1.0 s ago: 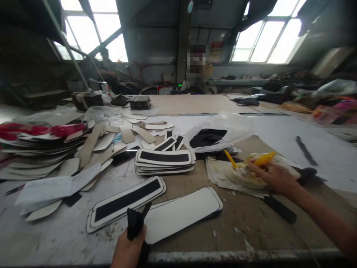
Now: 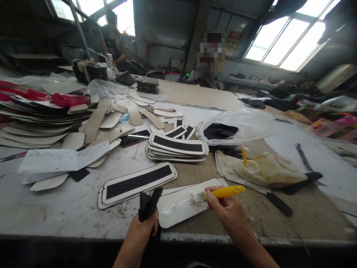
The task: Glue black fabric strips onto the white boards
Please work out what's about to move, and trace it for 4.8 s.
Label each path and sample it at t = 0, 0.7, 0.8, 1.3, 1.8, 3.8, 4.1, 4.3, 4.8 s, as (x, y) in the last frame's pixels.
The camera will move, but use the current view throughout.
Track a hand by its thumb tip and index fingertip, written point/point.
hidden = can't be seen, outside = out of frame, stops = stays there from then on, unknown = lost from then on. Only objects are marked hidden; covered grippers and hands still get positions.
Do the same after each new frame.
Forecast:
yellow-handled glue brush: (218, 194) (197, 205) (204, 203) (239, 189) (235, 194) (192, 229) (201, 220) (208, 204) (183, 199)
bunch of black fabric strips: (149, 206) (149, 206) (148, 207) (149, 207) (131, 214) (149, 244) (140, 249) (130, 238) (144, 210)
black fabric strip: hidden hidden hidden hidden hidden hidden (183, 235) (200, 220) (194, 213)
left hand: (160, 209)/(155, 230) (161, 209)/(158, 229) (162, 209)/(158, 225) (162, 208)/(159, 226) (143, 214)/(148, 221) (169, 249)/(174, 240) (160, 252)/(160, 252) (152, 233)/(151, 232) (161, 213)/(158, 214)
right hand: (206, 192)/(205, 190) (187, 205)/(184, 204) (195, 201)/(193, 200) (233, 188)/(229, 186) (221, 198)/(214, 192) (186, 252)/(191, 248) (193, 233)/(192, 237) (198, 217)/(199, 222) (184, 212)/(193, 214)

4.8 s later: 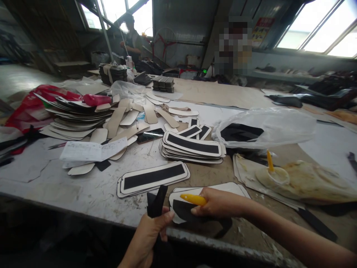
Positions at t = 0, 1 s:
bunch of black fabric strips: (156, 205) (161, 200)
black fabric strip: (206, 216) (203, 208)
left hand: (173, 209)/(169, 211) (176, 203)/(170, 209)
right hand: (195, 213)/(205, 216) (194, 205)/(200, 207)

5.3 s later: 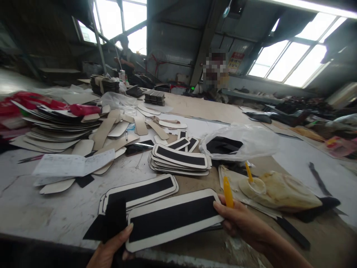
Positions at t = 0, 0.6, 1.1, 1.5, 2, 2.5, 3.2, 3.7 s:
yellow-handled glue brush: (229, 201) (190, 181) (216, 189) (191, 208) (218, 206) (247, 206) (176, 252) (182, 240)
bunch of black fabric strips: hidden (78, 217) (119, 216) (145, 215) (147, 216) (146, 214) (134, 229) (140, 233)
white rounded board: (175, 220) (146, 196) (137, 194) stops
black fabric strip: (175, 220) (146, 196) (137, 193) stops
right hand: (214, 202)/(219, 211) (175, 175)/(183, 185) (207, 179)/(200, 193) (180, 202)/(181, 208) (208, 198)/(207, 204) (236, 197)/(234, 201) (159, 261)/(155, 260) (163, 250)/(168, 252)

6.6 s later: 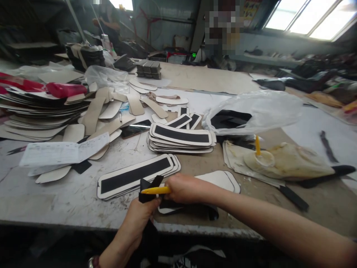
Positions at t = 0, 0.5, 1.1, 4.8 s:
yellow-handled glue brush: (159, 191) (224, 181) (222, 176) outside
black fabric strip: (190, 205) (187, 198) (186, 195) (141, 176)
right hand: (168, 201)/(170, 196) (227, 194)/(231, 197) (223, 184)/(223, 184) (323, 161)/(311, 165)

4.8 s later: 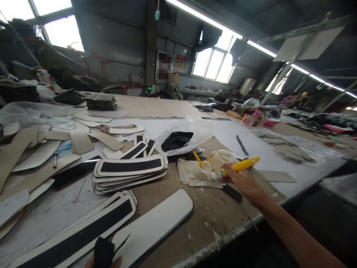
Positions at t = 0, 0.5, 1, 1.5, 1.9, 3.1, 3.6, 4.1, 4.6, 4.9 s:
yellow-handled glue brush: (237, 167) (211, 161) (227, 180) (153, 223) (181, 206) (178, 206) (196, 201) (148, 237) (162, 226) (127, 240)
bunch of black fabric strips: hidden hidden (101, 258) (96, 260) (95, 262) (94, 266) (97, 263) (96, 263) outside outside
white rounded board: (152, 226) (152, 226) (152, 226) (152, 226) (152, 226) (152, 226) (152, 226) (152, 226) (146, 235) (142, 236)
right hand: (221, 165)/(220, 169) (205, 164)/(206, 166) (214, 175)/(211, 179) (144, 217)/(145, 225) (170, 205)/(173, 206) (169, 205)/(172, 206) (188, 198)/(187, 197) (137, 235)/(139, 239) (148, 230)/(147, 229) (110, 257)/(114, 265)

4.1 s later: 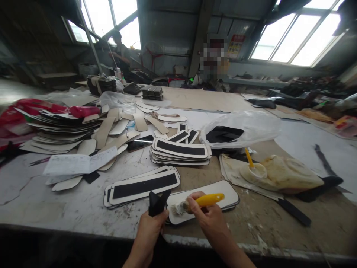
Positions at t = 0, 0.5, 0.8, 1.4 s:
yellow-handled glue brush: (199, 203) (217, 198) (185, 196) (196, 219)
bunch of black fabric strips: (158, 203) (145, 203) (137, 203) (174, 247)
left hand: (170, 208)/(167, 215) (156, 204)/(157, 215) (148, 206)/(148, 216) (182, 258)/(185, 236)
right hand: (191, 197)/(190, 201) (206, 195)/(200, 195) (175, 200)/(175, 207) (184, 243)/(185, 244)

